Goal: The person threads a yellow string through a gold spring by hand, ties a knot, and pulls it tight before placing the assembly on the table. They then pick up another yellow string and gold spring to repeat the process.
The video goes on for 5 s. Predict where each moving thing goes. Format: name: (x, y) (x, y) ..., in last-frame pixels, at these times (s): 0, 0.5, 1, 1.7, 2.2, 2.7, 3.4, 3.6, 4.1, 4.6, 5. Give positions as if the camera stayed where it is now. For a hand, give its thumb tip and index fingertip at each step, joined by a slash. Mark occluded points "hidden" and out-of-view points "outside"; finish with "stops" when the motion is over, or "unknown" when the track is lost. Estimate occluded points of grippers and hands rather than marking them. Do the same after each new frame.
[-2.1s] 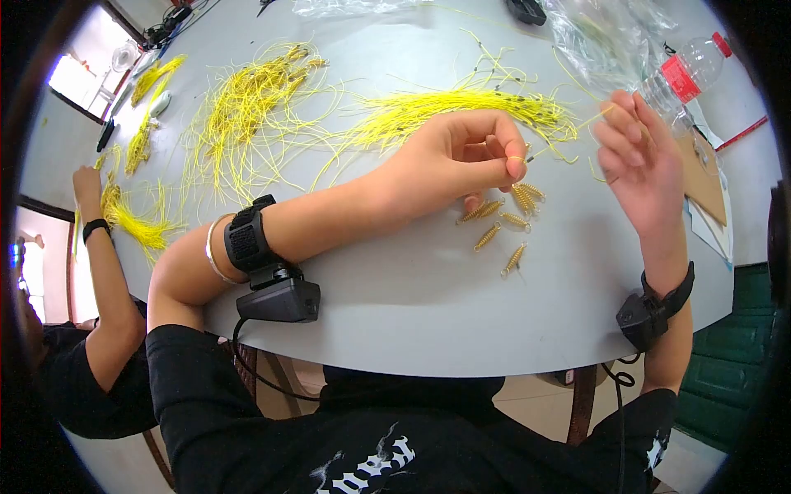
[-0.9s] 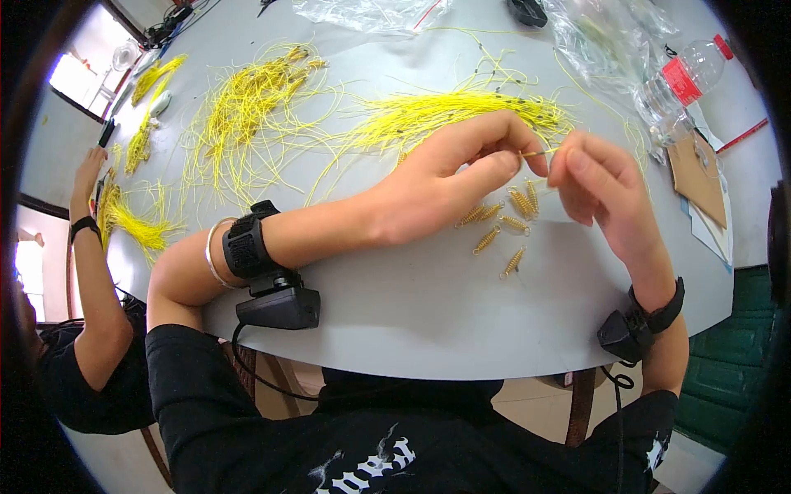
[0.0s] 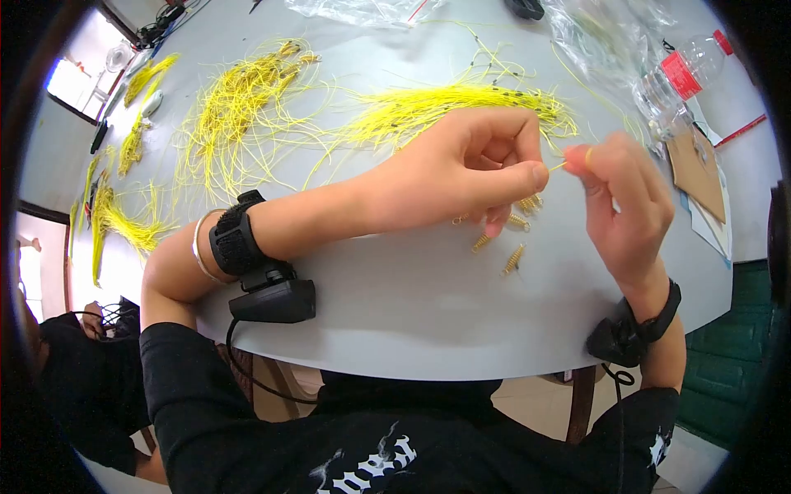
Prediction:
yellow string: (557, 167) (581, 106) (582, 169) (557, 127) (537, 98) (540, 132) (531, 137) (532, 136) (527, 140) (526, 144) (528, 150)
gold spring: hidden (523, 145) (536, 220) (538, 360) (488, 91) (525, 133) (518, 153) (517, 153) (516, 156) (516, 158) (517, 163)
left hand: (552, 178)/(524, 184) (524, 158)/(521, 146) (518, 202)/(507, 186) (529, 354)/(538, 335) (480, 92)/(483, 102) (521, 145)/(514, 141) (515, 171)/(503, 158) (510, 167)/(500, 156) (513, 169)/(502, 159) (515, 171)/(502, 158) (516, 177)/(504, 160)
right hand: (576, 153)/(585, 155) (587, 117)/(580, 77) (538, 178)/(543, 178) (570, 130)/(577, 133) (588, 117)/(591, 118) (567, 136)/(551, 120) (567, 136)/(553, 117) (568, 138)/(552, 118) (565, 143)/(546, 125) (565, 147)/(544, 127) unknown

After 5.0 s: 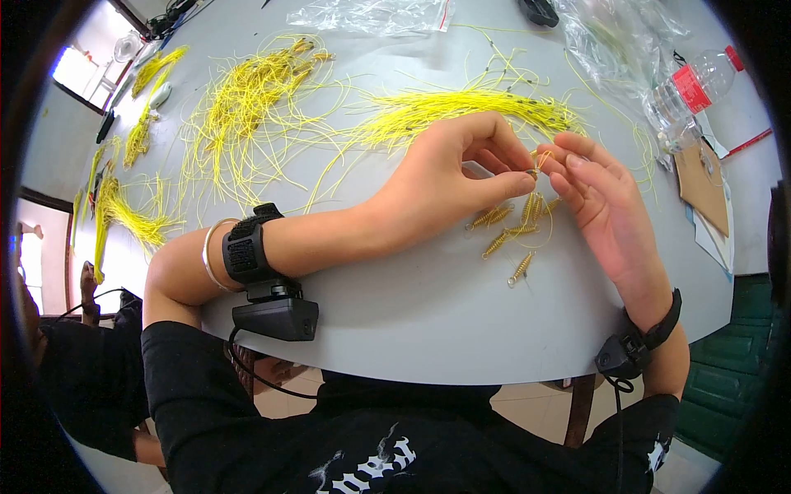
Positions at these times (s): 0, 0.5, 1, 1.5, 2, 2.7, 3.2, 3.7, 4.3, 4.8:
yellow string: (543, 161) (538, 177) (538, 205) (525, 186) (536, 183) (546, 183) (555, 152) (569, 170) (541, 252) (539, 262)
gold spring: (531, 173) (533, 175) (538, 195) (539, 191) (542, 189) (548, 184) (557, 181) hidden hidden hidden
left hand: (530, 187)/(518, 169) (528, 185)/(519, 168) (529, 201)/(523, 176) (528, 166)/(514, 150) (534, 169)/(516, 152) (513, 131)/(521, 141) (542, 169)/(553, 166) (542, 199)/(543, 194) (544, 208)/(535, 216) (538, 221)/(531, 225)

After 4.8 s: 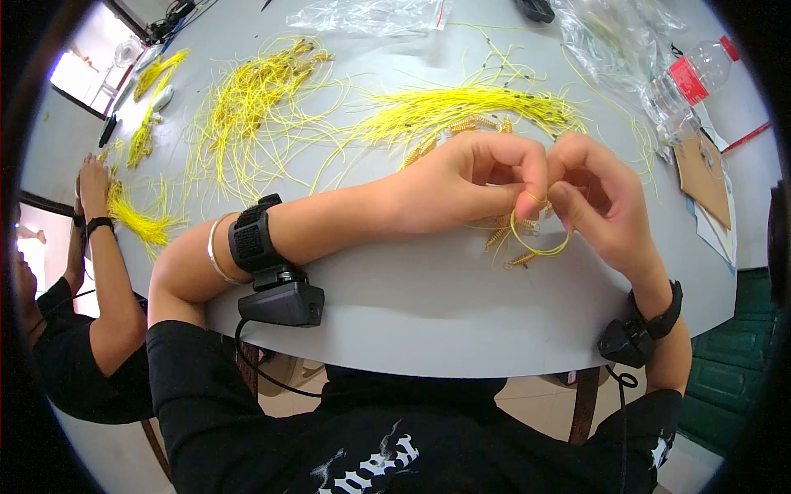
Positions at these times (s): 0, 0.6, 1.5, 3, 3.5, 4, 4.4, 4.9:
yellow string: (539, 252) (547, 249) (507, 181) (545, 191) (554, 181) (613, 197) (565, 183) (596, 203)
left hand: (536, 211)/(530, 214) (537, 213)/(532, 210) (544, 193)/(523, 189) (537, 192)/(533, 193) (540, 201)/(540, 201) (544, 189)/(548, 172) (547, 199)/(544, 188) (531, 200)/(530, 198)
right hand: (551, 192)/(550, 183) (552, 185)/(561, 182) (593, 143)/(565, 160) (551, 193)/(555, 188) (565, 175)/(574, 179) (566, 185)/(576, 187) (572, 173)/(573, 171) (551, 188)/(543, 178)

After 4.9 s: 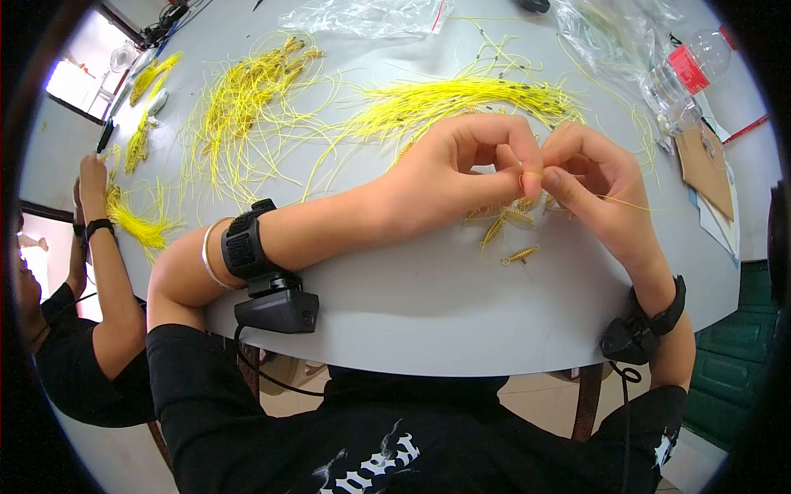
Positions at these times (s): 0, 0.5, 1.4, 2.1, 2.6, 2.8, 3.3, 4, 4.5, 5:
yellow string: (593, 195) (599, 196) (558, 171) (571, 169) (563, 156) (554, 157) (548, 131) (572, 104) (567, 113) (565, 145)
gold spring: hidden hidden hidden hidden hidden hidden hidden (524, 118) (516, 126) (547, 178)
left hand: (525, 194)/(523, 191) (527, 189)/(521, 188) (540, 165)/(525, 159) (549, 209)/(553, 193) (537, 181)/(543, 175) (545, 171)/(529, 177) (540, 142)/(518, 158) (525, 132)/(530, 133) (522, 144)/(512, 132) (545, 201)/(551, 143)
right hand: (545, 180)/(537, 171) (545, 176)/(539, 173) (564, 186)/(574, 189) (611, 124)/(605, 124) (583, 142)/(580, 150) (565, 157)/(561, 171) (563, 143)/(545, 124) (603, 96)/(589, 77) (581, 124)/(597, 131) (576, 134)/(589, 139)

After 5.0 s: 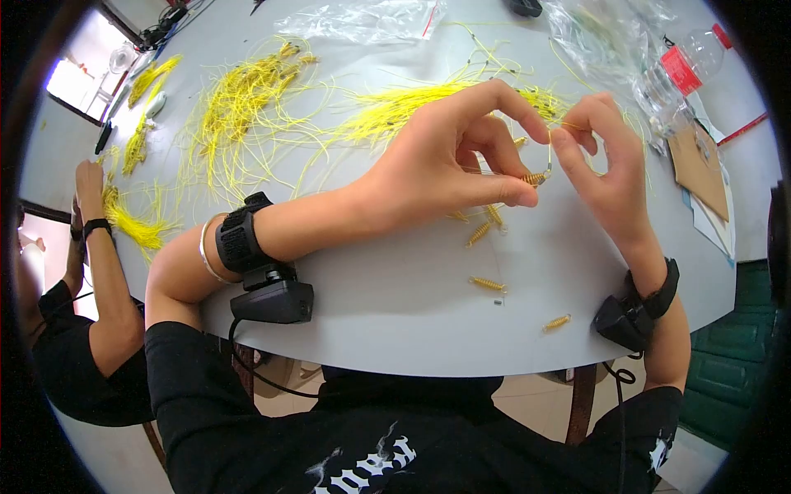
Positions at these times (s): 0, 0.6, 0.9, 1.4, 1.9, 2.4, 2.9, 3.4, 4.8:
yellow string: (550, 146) (547, 139) (276, 141) (238, 153) (238, 153) hidden hidden hidden hidden
gold spring: (533, 179) (553, 180) (378, 6) (300, 64) (300, 64) hidden hidden hidden hidden
gold spring: (615, 278) (615, 278) (615, 278) (615, 278) (615, 278) (615, 278) (615, 278) (612, 286) (588, 148)
gold spring: (488, 284) (488, 284) (488, 284) (488, 284) (488, 284) (488, 284) (488, 284) (488, 284) (492, 208)
left hand: (529, 202)/(535, 145) (536, 198)/(538, 170) (376, 21)/(367, 7) (288, 41)/(296, 27) (377, 466)/(389, 452) (242, 212)/(240, 205) (108, 128)/(107, 127) (365, 352)/(366, 347) (457, 155)/(485, 137)
right hand: (562, 135)/(575, 140) (560, 123)/(546, 105) (612, 108)/(602, 72) (598, 94)/(585, 63) (511, 57)/(493, 36) (629, 105)/(614, 72) (647, 108)/(636, 82) (633, 288)/(625, 272) (556, 265)/(510, 251)

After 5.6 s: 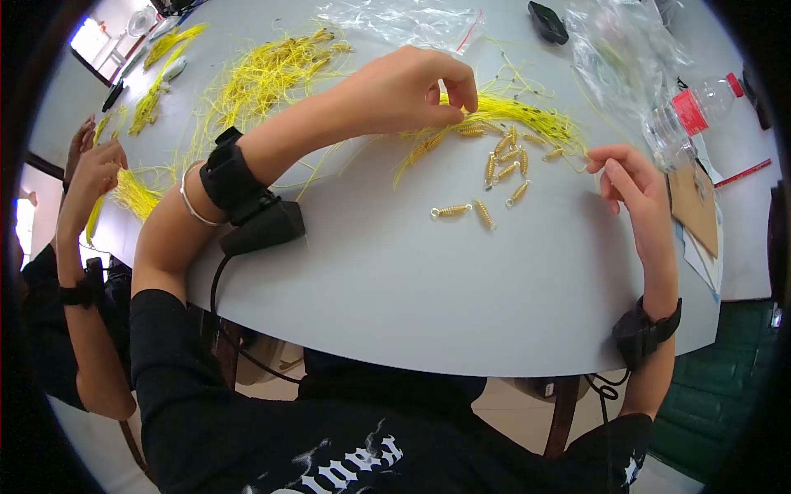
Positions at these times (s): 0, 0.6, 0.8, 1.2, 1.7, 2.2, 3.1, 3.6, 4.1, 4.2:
gold spring: (601, 163) (595, 160) (592, 163) (567, 230) (552, 240) (548, 254) (548, 208) (548, 194) (559, 201) (560, 203)
gold spring: (452, 211) (501, 201) hidden hidden hidden hidden hidden hidden hidden hidden
gold spring: (483, 214) (529, 193) (534, 188) hidden hidden hidden hidden hidden hidden hidden
yellow string: hidden hidden hidden hidden hidden (599, 181) (624, 199) (561, 219) stops
left hand: (460, 119)/(464, 106) (491, 211)/(508, 195) (507, 160)/(530, 131) (541, 228)/(545, 213) (541, 253)/(545, 239) (538, 261)/(541, 254) (542, 221)/(543, 215) (548, 209)/(549, 194) (546, 205)/(541, 191) (545, 206)/(538, 194)
right hand: (613, 162)/(594, 157) (603, 171)/(597, 155) (598, 170)/(597, 159) (568, 229)/(576, 216) (599, 179)/(598, 168) (604, 167)/(608, 169) (696, 151)/(690, 139) (580, 205)/(577, 197) (563, 226)/(562, 225) (563, 226)/(562, 225)

